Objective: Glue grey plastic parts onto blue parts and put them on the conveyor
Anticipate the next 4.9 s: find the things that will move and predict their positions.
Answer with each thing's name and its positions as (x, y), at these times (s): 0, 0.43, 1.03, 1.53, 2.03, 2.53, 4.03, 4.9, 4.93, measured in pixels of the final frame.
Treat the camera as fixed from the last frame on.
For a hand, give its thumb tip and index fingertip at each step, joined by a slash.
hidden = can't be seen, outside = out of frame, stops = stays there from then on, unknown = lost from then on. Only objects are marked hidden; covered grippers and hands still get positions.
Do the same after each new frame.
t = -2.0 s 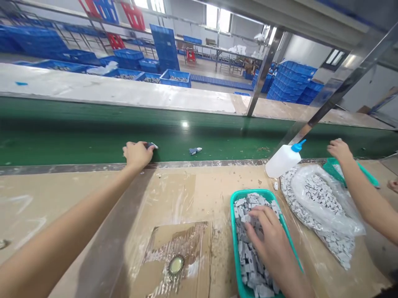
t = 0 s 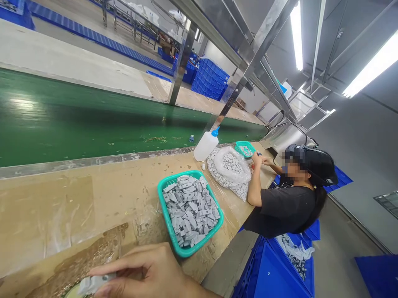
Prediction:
small grey plastic part: (96, 283) (90, 292) (95, 277) outside outside outside outside hidden hidden
right hand: outside/(82, 276) outside/(97, 284) outside/(96, 280) (109, 279)/(105, 270) outside outside outside unknown

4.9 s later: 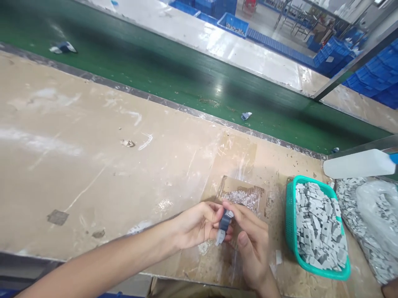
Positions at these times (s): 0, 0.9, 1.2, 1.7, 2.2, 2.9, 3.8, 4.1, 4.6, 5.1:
blue plastic part: (225, 223) (228, 98) (224, 96) (214, 91) stops
blue plastic part: (246, 116) (246, 116) (235, 107) (245, 129) (263, 147) (231, 183) (237, 186) (241, 205) (245, 224) (239, 218)
small grey plastic part: (229, 214) (234, 100) (230, 98) (221, 93) stops
small grey plastic part: hidden hidden (306, 185) (286, 236) (280, 225) (252, 209) (235, 210) (251, 217) (245, 220) (244, 213)
left hand: (229, 220)/(230, 217) (220, 99)/(216, 96) (230, 102)/(221, 103) (221, 117)/(222, 114) (261, 149)/(271, 147) (240, 189)/(239, 193) (233, 198)/(234, 195) (240, 217)/(241, 211) (245, 227)/(247, 229) (246, 216)/(245, 221)

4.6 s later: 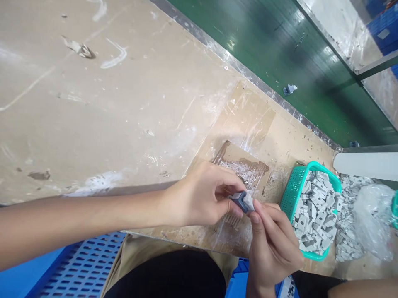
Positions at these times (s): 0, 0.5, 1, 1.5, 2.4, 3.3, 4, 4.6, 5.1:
blue plastic part: (240, 200) (235, 192) (226, 194) (200, 72) (192, 0) stops
blue plastic part: (289, 89) (289, 89) (289, 89) (289, 89) (299, 30) (265, 162) (244, 152) (241, 158) (241, 166)
small grey plastic part: (249, 201) (250, 193) (243, 192) (219, 74) hidden outside stops
small grey plastic part: hidden hidden hidden hidden (384, 239) (282, 231) (244, 187) (236, 185) (240, 187)
left hand: (244, 208)/(246, 209) (253, 198)/(247, 202) (254, 190)/(244, 196) (237, 77)/(227, 75) (278, 49)/(265, 35) (250, 168)/(249, 147) (245, 165)/(254, 143) (245, 169)/(250, 153) (241, 180)/(244, 166)
right hand: (252, 212)/(254, 205) (264, 222)/(250, 181) (255, 226)/(243, 176) (335, 211)/(334, 200) (363, 231)/(341, 210) (265, 233)/(262, 210) (247, 198)/(247, 187) (243, 196)/(241, 187) (247, 197)/(248, 187)

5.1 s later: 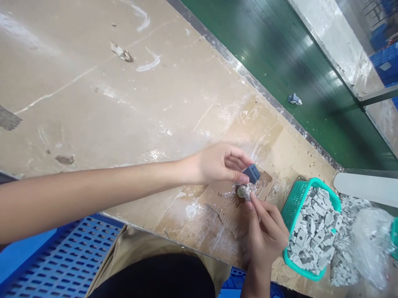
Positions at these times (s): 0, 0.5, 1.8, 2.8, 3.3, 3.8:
blue plastic part: (251, 173) (249, 200) (264, 198) outside outside outside
blue plastic part: (295, 99) (295, 99) (295, 99) (295, 99) (308, 32) (323, 43)
small grey plastic part: (248, 193) (263, 206) (278, 197) (273, 9) outside outside
left hand: (250, 187)/(253, 174) (241, 205)/(253, 203) (264, 198)/(251, 195) (272, 30)/(256, 29) (282, 46)/(253, 30) (264, 65)/(261, 43)
right hand: (251, 205)/(254, 195) (264, 218)/(269, 208) (289, 207)/(271, 181) unknown

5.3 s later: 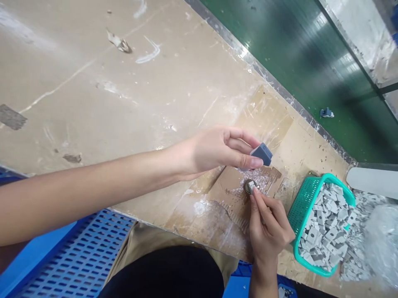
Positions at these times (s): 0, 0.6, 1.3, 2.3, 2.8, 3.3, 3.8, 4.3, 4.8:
blue plastic part: (262, 155) (257, 198) (247, 190) (231, 31) outside outside outside outside hidden
blue plastic part: (326, 113) (326, 113) (326, 113) (326, 113) (391, 63) outside (303, 177) (264, 161) (263, 163)
small grey plastic part: (252, 187) (268, 207) (248, 186) (232, 40) outside outside outside outside hidden
small grey plastic part: hidden hidden hidden hidden hidden (375, 242) (302, 229) (259, 190) (253, 187)
left hand: (264, 167)/(261, 152) (263, 211)/(267, 202) (264, 203)/(261, 196) (279, 16)/(256, 15) (305, 71)/(291, 63) (324, 122)/(294, 104) (298, 186)/(284, 161) (269, 176)/(267, 165) (266, 177)/(267, 166)
right hand: (254, 199)/(254, 190) (280, 220)/(291, 211) (264, 208)/(267, 188) (331, 204)/(329, 196) (317, 196)/(317, 189) outside/(364, 223) (306, 235)/(296, 211) (260, 201)/(264, 191) (253, 198)/(254, 190)

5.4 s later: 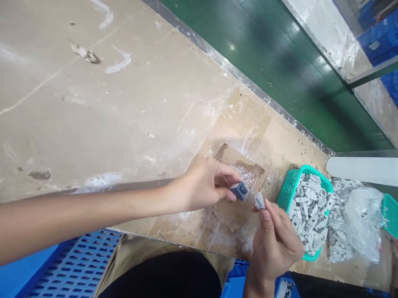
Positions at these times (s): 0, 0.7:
small grey plastic part: (259, 200) (242, 196)
left hand: (239, 198)/(244, 197) (229, 205)/(238, 206)
right hand: (262, 211)/(266, 204) (251, 213)/(247, 202)

